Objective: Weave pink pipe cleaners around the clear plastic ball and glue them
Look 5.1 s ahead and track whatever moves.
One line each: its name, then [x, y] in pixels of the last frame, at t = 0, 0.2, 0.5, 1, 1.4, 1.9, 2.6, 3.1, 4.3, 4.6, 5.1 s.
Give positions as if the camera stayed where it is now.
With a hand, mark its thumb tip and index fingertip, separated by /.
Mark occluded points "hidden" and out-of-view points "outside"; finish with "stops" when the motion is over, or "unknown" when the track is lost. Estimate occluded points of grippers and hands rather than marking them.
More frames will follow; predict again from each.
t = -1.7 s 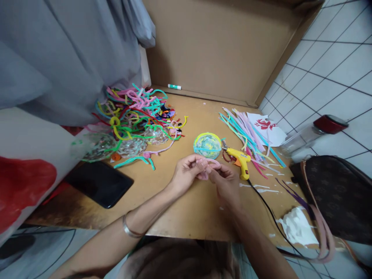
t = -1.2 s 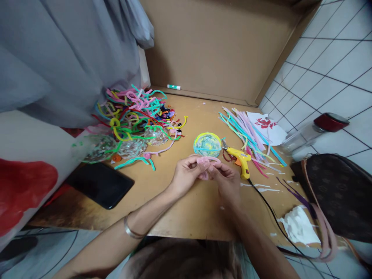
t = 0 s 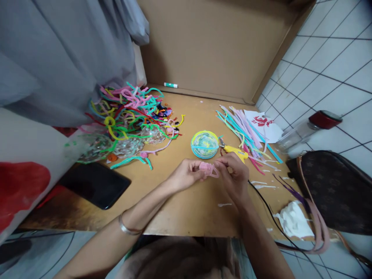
woven pink pipe cleaner piece: [208, 169] [210, 170] [211, 168] [206, 162] [204, 160] [205, 162] [208, 166] stops
left hand: [214, 173]/[208, 178] [216, 176]/[215, 180] [217, 173]/[216, 178] [213, 166]/[214, 169] [210, 161]/[212, 166] [208, 161]/[211, 168] [211, 163]/[208, 164] [216, 169]/[209, 167] [212, 166]/[211, 162] stops
right hand: [217, 161]/[214, 167] [217, 160]/[215, 165] [220, 158]/[216, 159] [213, 163]/[208, 158] [210, 166]/[205, 160] [210, 163]/[211, 160] [214, 162]/[214, 163] [211, 164]/[213, 166] [208, 165]/[210, 168] stops

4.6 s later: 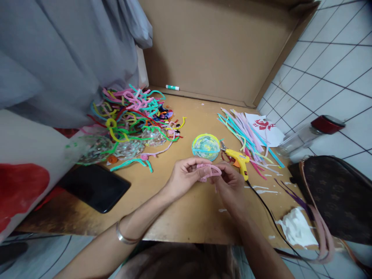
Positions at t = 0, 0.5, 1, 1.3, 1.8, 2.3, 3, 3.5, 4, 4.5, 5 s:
right hand: [210, 169]/[209, 173] [209, 170]/[209, 172] [209, 171]/[206, 169] [209, 170]/[207, 170] [209, 170]/[209, 173] [208, 170]/[209, 170] [208, 171]/[211, 165] [209, 169]/[210, 168] [209, 171]/[209, 170] stops

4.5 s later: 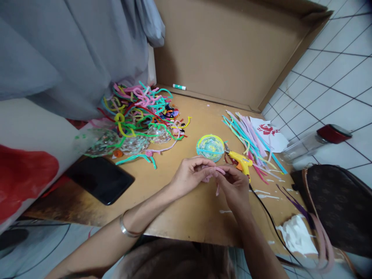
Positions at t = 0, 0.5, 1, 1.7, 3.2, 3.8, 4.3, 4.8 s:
woven pink pipe cleaner piece: [212, 171] [212, 172] [209, 171] [207, 169] [202, 162] [207, 165] stops
left hand: [218, 170]/[215, 169] [216, 168]/[214, 171] [214, 166]/[211, 171] [213, 161]/[209, 166] [211, 159]/[207, 165] [217, 167]/[213, 176] [211, 163]/[212, 168] [212, 160]/[210, 166]
right hand: [211, 173]/[213, 172] [212, 172]/[212, 173] [211, 172]/[210, 172] [211, 172]/[210, 174] [219, 177]/[214, 164] [221, 169]/[212, 163] [218, 169]/[210, 162] [212, 172]/[212, 164]

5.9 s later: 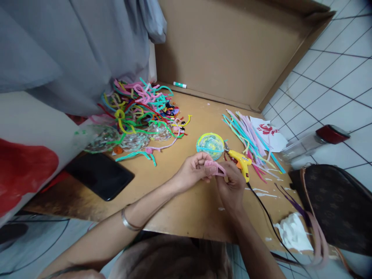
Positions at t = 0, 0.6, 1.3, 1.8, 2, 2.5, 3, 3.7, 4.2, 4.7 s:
woven pink pipe cleaner piece: [212, 168] [210, 167] [208, 167] [207, 168] [207, 168] [203, 161] [203, 160] [205, 159] [204, 159] [207, 166]
left hand: [220, 169]/[213, 166] [215, 163]/[212, 165] [211, 159]/[211, 163] [210, 157]/[208, 166] [211, 158]/[209, 165] [209, 156]/[206, 163] [212, 156]/[208, 163] [209, 158]/[210, 155] [209, 158]/[208, 156] [215, 167]/[214, 165]
right hand: [216, 169]/[209, 171] [216, 170]/[208, 170] [210, 168]/[209, 171] [207, 169]/[207, 174] [211, 167]/[210, 174] [229, 163]/[221, 164] [220, 169]/[215, 165] [221, 167]/[217, 164] [219, 169]/[215, 165] [220, 171]/[215, 168]

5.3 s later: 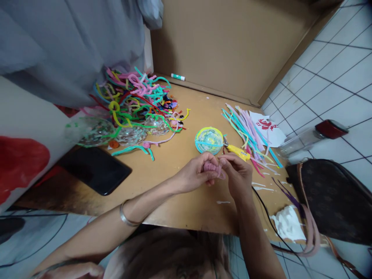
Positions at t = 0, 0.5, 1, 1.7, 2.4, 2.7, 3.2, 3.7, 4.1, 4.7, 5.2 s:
woven pink pipe cleaner piece: [212, 168] [212, 167] [208, 159] [209, 159] [209, 160] [210, 161] [209, 159] [209, 161] [211, 163] [212, 164] [212, 158]
left hand: [224, 173]/[216, 169] [224, 172]/[214, 167] [217, 160]/[207, 158] [216, 157]/[211, 159] [218, 160]/[213, 162] [218, 160]/[214, 162] [218, 161]/[213, 162] [217, 160]/[214, 162] [218, 161]/[216, 163] [219, 161]/[215, 165] [219, 162]/[211, 157]
right hand: [220, 160]/[219, 160] [219, 161]/[215, 162] [215, 166]/[212, 161] [213, 164]/[215, 160] [214, 163]/[214, 157] [213, 163]/[214, 158] [212, 163]/[213, 159] [213, 164]/[214, 157] [214, 164]/[215, 160] [215, 162]/[215, 161] [222, 158]/[217, 157]

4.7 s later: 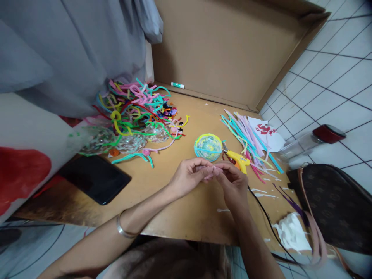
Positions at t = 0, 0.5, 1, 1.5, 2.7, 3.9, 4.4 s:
left hand: [217, 169]/[213, 171] [217, 169]/[210, 164] [218, 170]/[212, 171] [213, 163]/[207, 169] [215, 165]/[207, 175] [214, 165]/[209, 165] [215, 165]/[209, 169]
right hand: [214, 169]/[213, 168] [220, 165]/[216, 163] [218, 167]/[217, 172] [216, 168]/[215, 160] [214, 170]/[213, 162] [213, 169]/[210, 165] [214, 168]/[213, 170]

